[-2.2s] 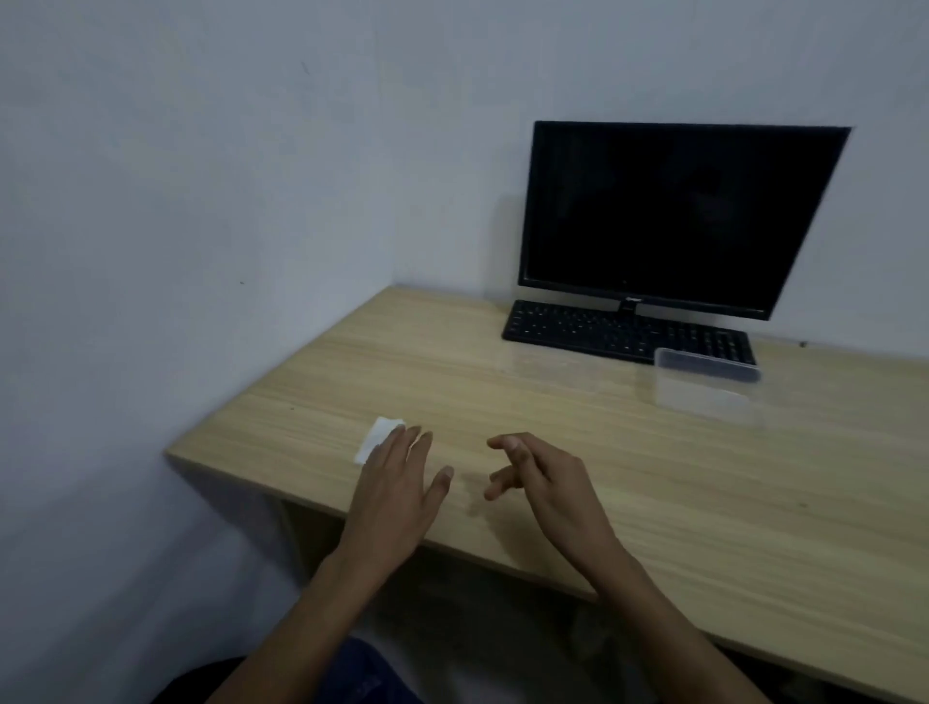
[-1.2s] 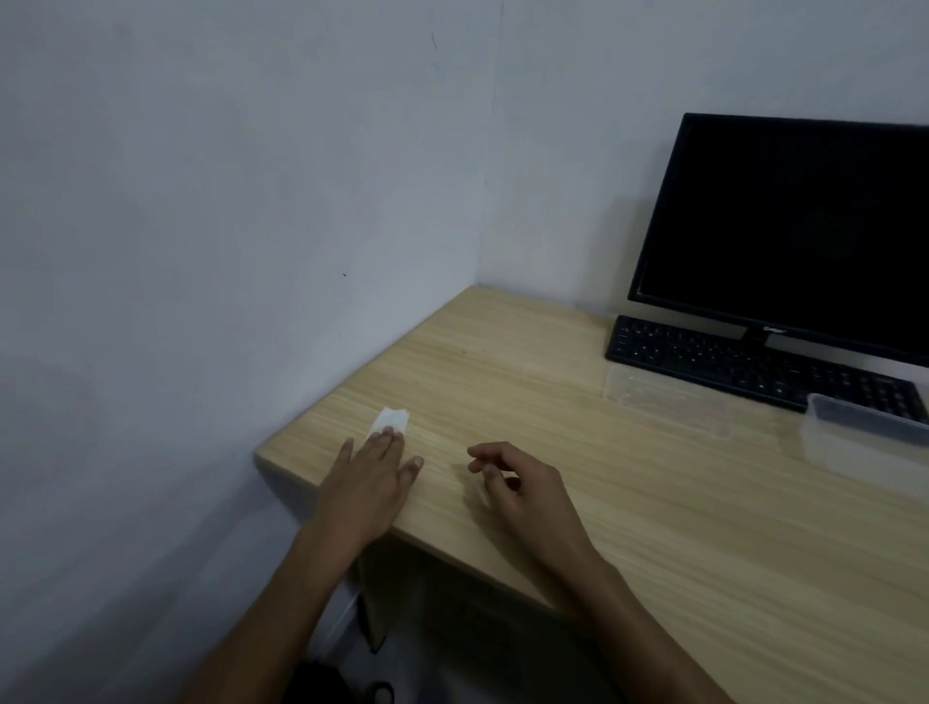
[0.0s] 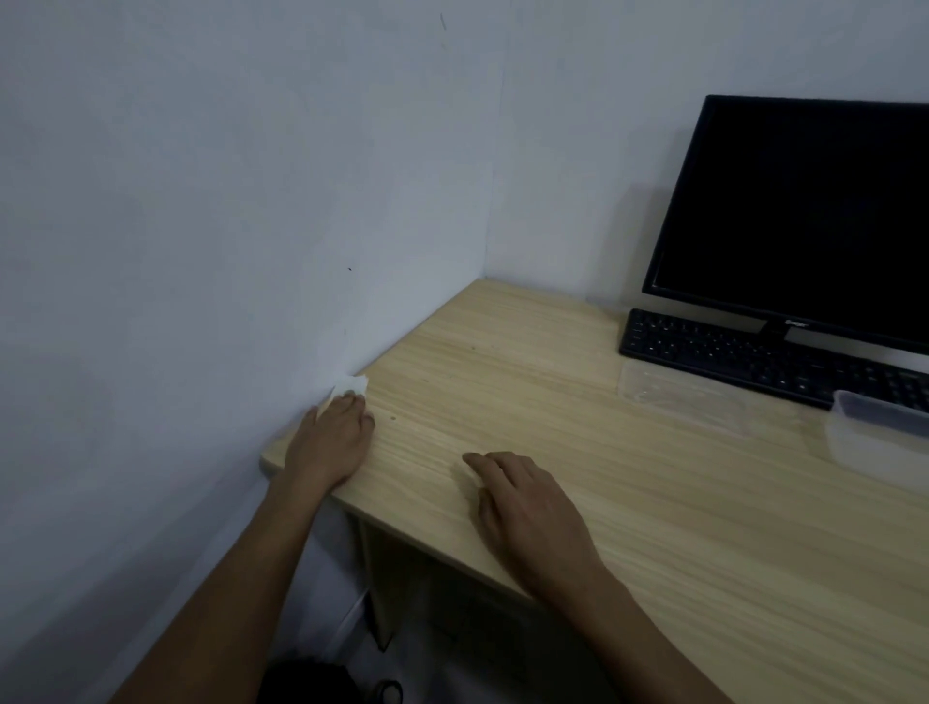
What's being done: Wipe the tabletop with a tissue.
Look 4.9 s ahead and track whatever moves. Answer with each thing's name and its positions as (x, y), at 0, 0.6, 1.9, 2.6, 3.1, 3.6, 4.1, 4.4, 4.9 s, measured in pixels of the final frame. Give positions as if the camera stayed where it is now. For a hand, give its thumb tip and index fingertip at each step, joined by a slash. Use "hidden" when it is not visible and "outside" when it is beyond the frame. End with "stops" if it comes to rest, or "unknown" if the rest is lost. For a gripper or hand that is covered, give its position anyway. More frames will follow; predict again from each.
folded white tissue: (348, 388) (486, 457) (407, 410) (361, 378) (350, 398) (385, 359) (370, 398) (364, 373) (410, 417)
left hand: (365, 414)/(360, 394) (491, 503)/(499, 458) (415, 441)/(416, 413) (380, 405)/(378, 388) (370, 421)/(361, 402) (411, 372)/(402, 365) (392, 417)/(389, 400) (394, 382)/(382, 375) (432, 447)/(424, 425)
right hand: (480, 493)/(467, 456) (520, 480)/(505, 445) (455, 431)/(451, 405) (459, 435)/(449, 419) (453, 436)/(444, 428) (459, 436)/(449, 427) (464, 443)/(451, 429) (460, 446)/(446, 429) (472, 441)/(455, 423)

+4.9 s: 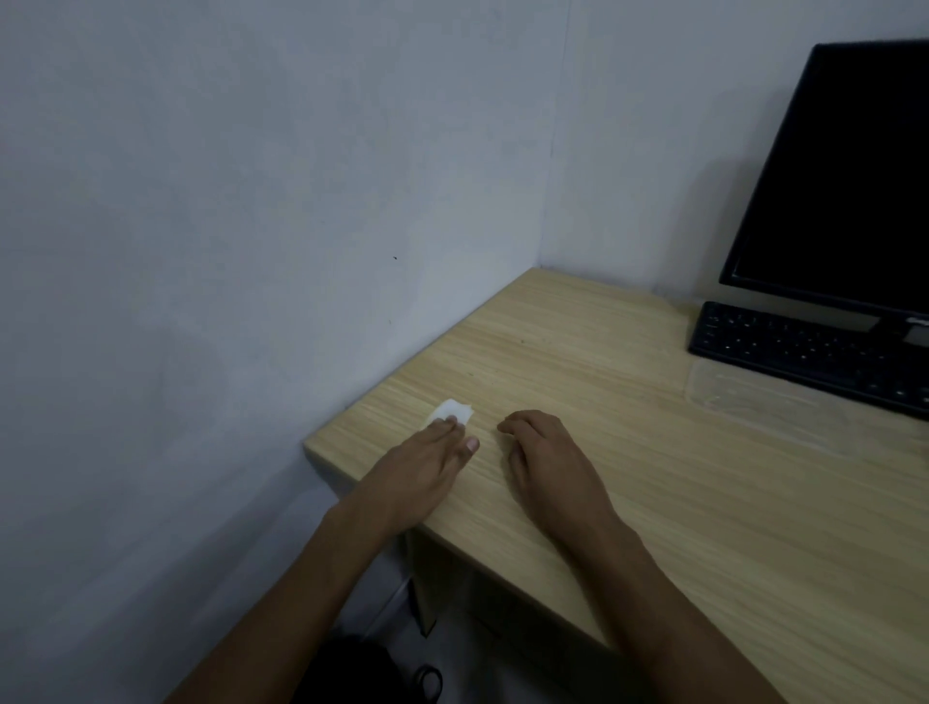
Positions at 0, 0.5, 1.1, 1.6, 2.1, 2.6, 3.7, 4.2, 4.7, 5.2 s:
folded white tissue: (450, 414) (482, 377) (426, 353) (404, 388) (426, 389) (460, 360) (439, 345) (421, 355) (408, 369) (477, 371)
left hand: (471, 446)/(465, 422) (498, 400)/(497, 384) (436, 369)/(434, 358) (421, 418)/(414, 395) (442, 424)/(436, 393) (474, 387)/(468, 366) (458, 367)/(449, 353) (443, 375)/(431, 360) (427, 397)/(420, 378) (493, 401)/(487, 378)
right hand: (515, 443)/(497, 422) (529, 434)/(514, 410) (520, 436)/(505, 413) (512, 438)/(497, 417) (517, 440)/(504, 416) (527, 431)/(511, 411) stops

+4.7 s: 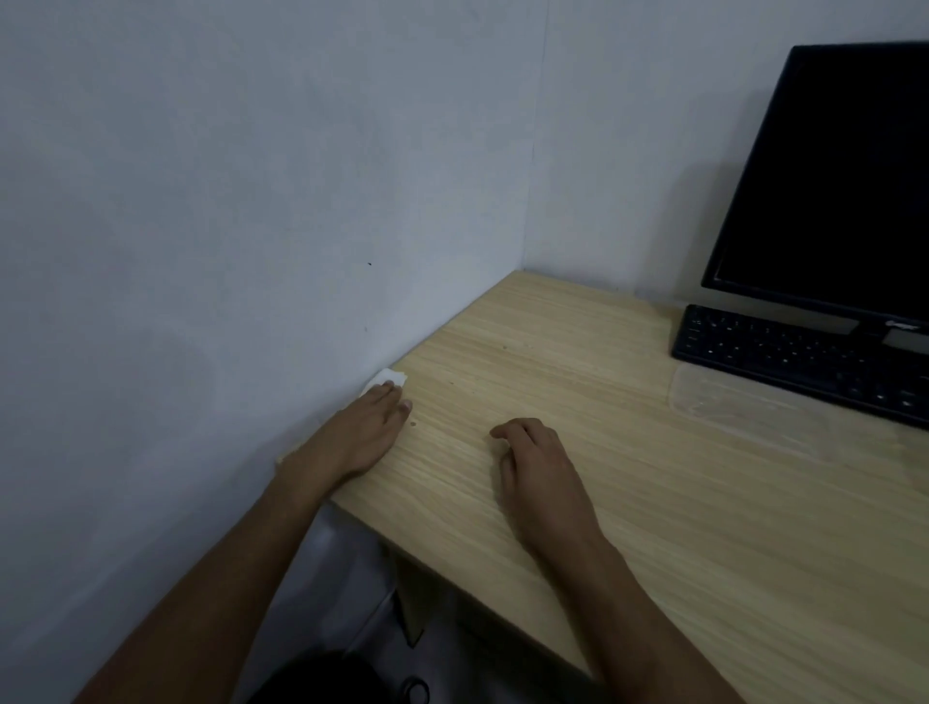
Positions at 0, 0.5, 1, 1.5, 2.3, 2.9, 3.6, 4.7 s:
folded white tissue: (385, 379) (456, 380) (399, 401) (401, 361) (451, 380) (397, 400) (391, 367) (404, 409)
left hand: (404, 408)/(398, 387) (473, 411)/(467, 386) (419, 434)/(408, 404) (412, 383)/(402, 363) (463, 407)/(460, 385) (406, 431)/(405, 404) (391, 396)/(391, 371) (393, 429)/(413, 396)

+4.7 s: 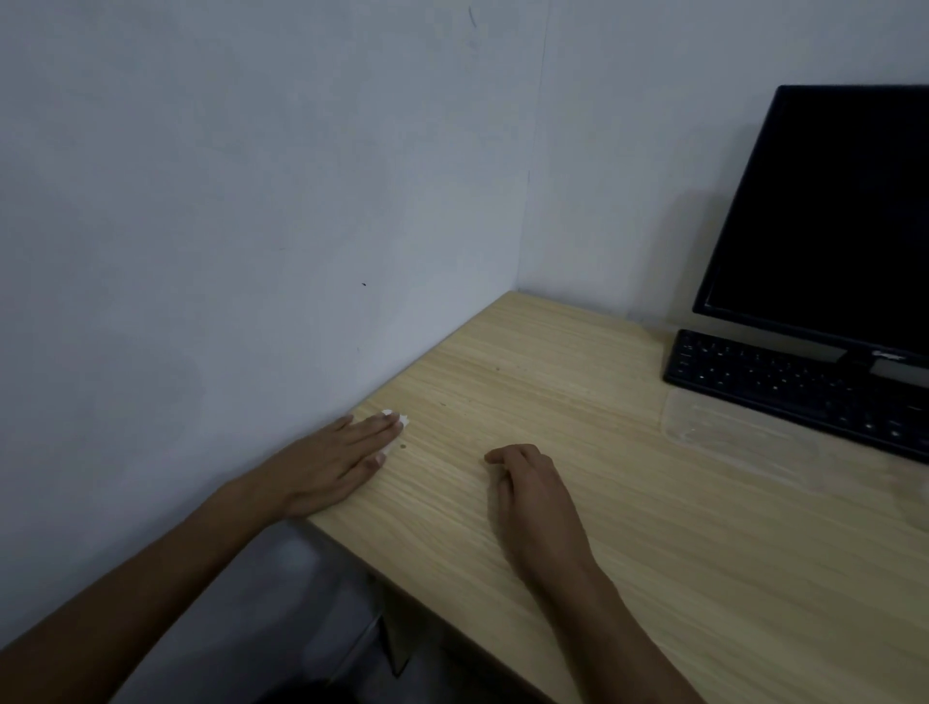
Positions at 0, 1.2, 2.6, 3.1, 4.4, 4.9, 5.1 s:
folded white tissue: (395, 431) (368, 441) (354, 453) (400, 440) (383, 427) (392, 434) (396, 409)
left hand: (383, 453)/(404, 418) (402, 449)/(350, 417) (390, 465)/(334, 427) (430, 453)/(390, 413) (409, 436)/(366, 404) (407, 447)/(388, 405) (427, 417)/(383, 386)
right hand: (503, 465)/(483, 447) (505, 468)/(483, 453) (506, 467)/(486, 454) (506, 467)/(484, 456) (477, 469)/(465, 448) stops

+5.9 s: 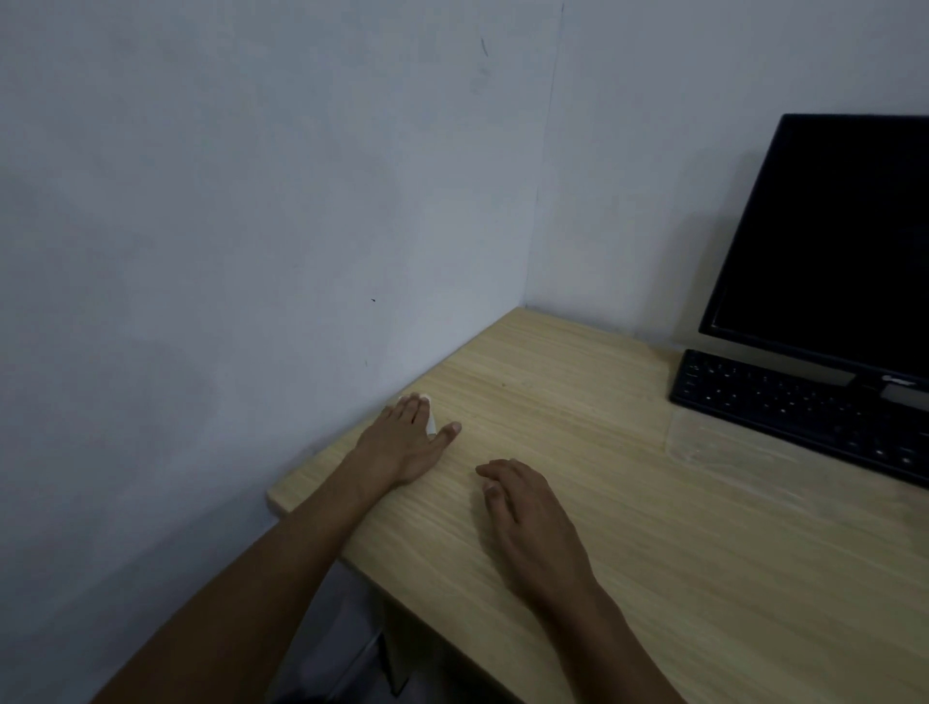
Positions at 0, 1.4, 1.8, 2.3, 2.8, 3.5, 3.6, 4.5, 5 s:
folded white tissue: (430, 417) (424, 431) (416, 439) (489, 455) (531, 465) (508, 507) (576, 542) (786, 613) outside
left hand: (456, 425)/(424, 395) (455, 444)/(411, 406) (447, 453)/(408, 414) (496, 466)/(486, 426) (532, 477)/(536, 435) (523, 521)/(507, 464) (595, 559)/(577, 491) (813, 643)/(777, 557) outside
right hand: (490, 482)/(472, 463) (503, 471)/(485, 463) (499, 481)/(484, 461) (535, 481)/(519, 456) (552, 475)/(537, 449) (669, 633)/(637, 590) (713, 645)/(680, 607) outside outside

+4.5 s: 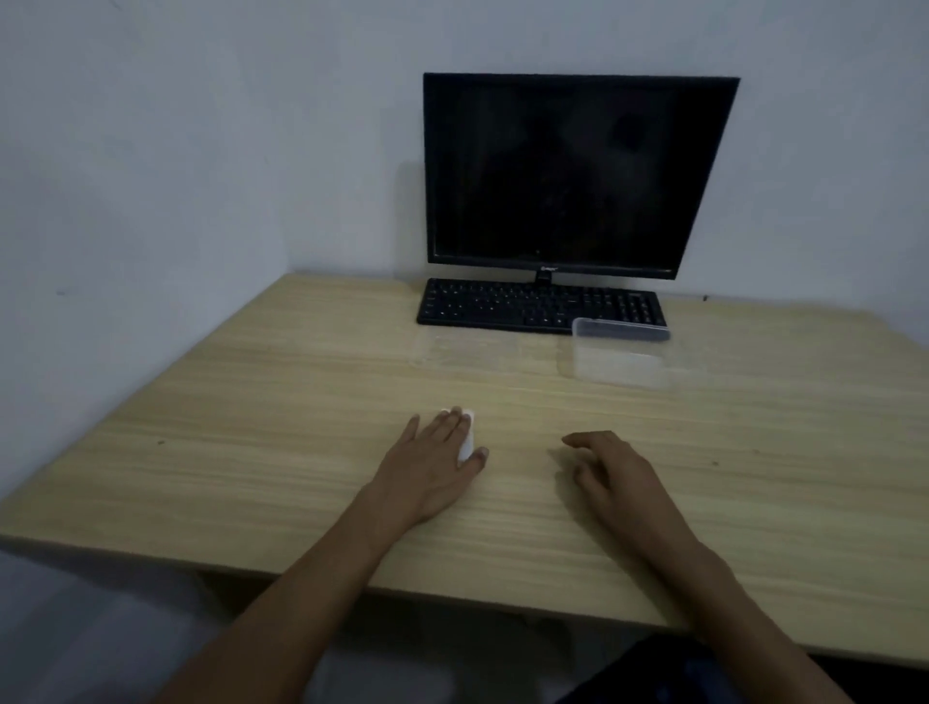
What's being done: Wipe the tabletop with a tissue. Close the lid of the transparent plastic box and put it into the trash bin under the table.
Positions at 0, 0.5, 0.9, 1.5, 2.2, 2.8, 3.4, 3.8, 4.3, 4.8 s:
folded white tissue: (467, 438) (560, 455) (550, 457) stops
transparent plastic box: (620, 351) (620, 351) (620, 351) (610, 358) (550, 368) (584, 367) (581, 373) (576, 370) (552, 371) (511, 379)
transparent plastic lid: (467, 350) (467, 350) (467, 350) (467, 350) (467, 350) (467, 350) (469, 347) (477, 344) (506, 359) (532, 365)
left hand: (482, 450)/(468, 406) (566, 449)/(571, 427) (533, 428)/(540, 406) (528, 431)/(533, 408) (535, 412)/(523, 369) (485, 380)/(485, 369) (479, 354)/(485, 353) (434, 292)/(445, 295) (455, 320)/(474, 312) (478, 324)/(487, 322)
right hand: (576, 465)/(561, 440) (596, 378)/(596, 359) (612, 379)/(615, 356) (643, 373)/(643, 385) (598, 378)/(598, 359) (640, 364)/(648, 348) (640, 366)/(640, 352) (646, 366)/(635, 354) (634, 362)/(620, 352) (580, 374)/(576, 362)

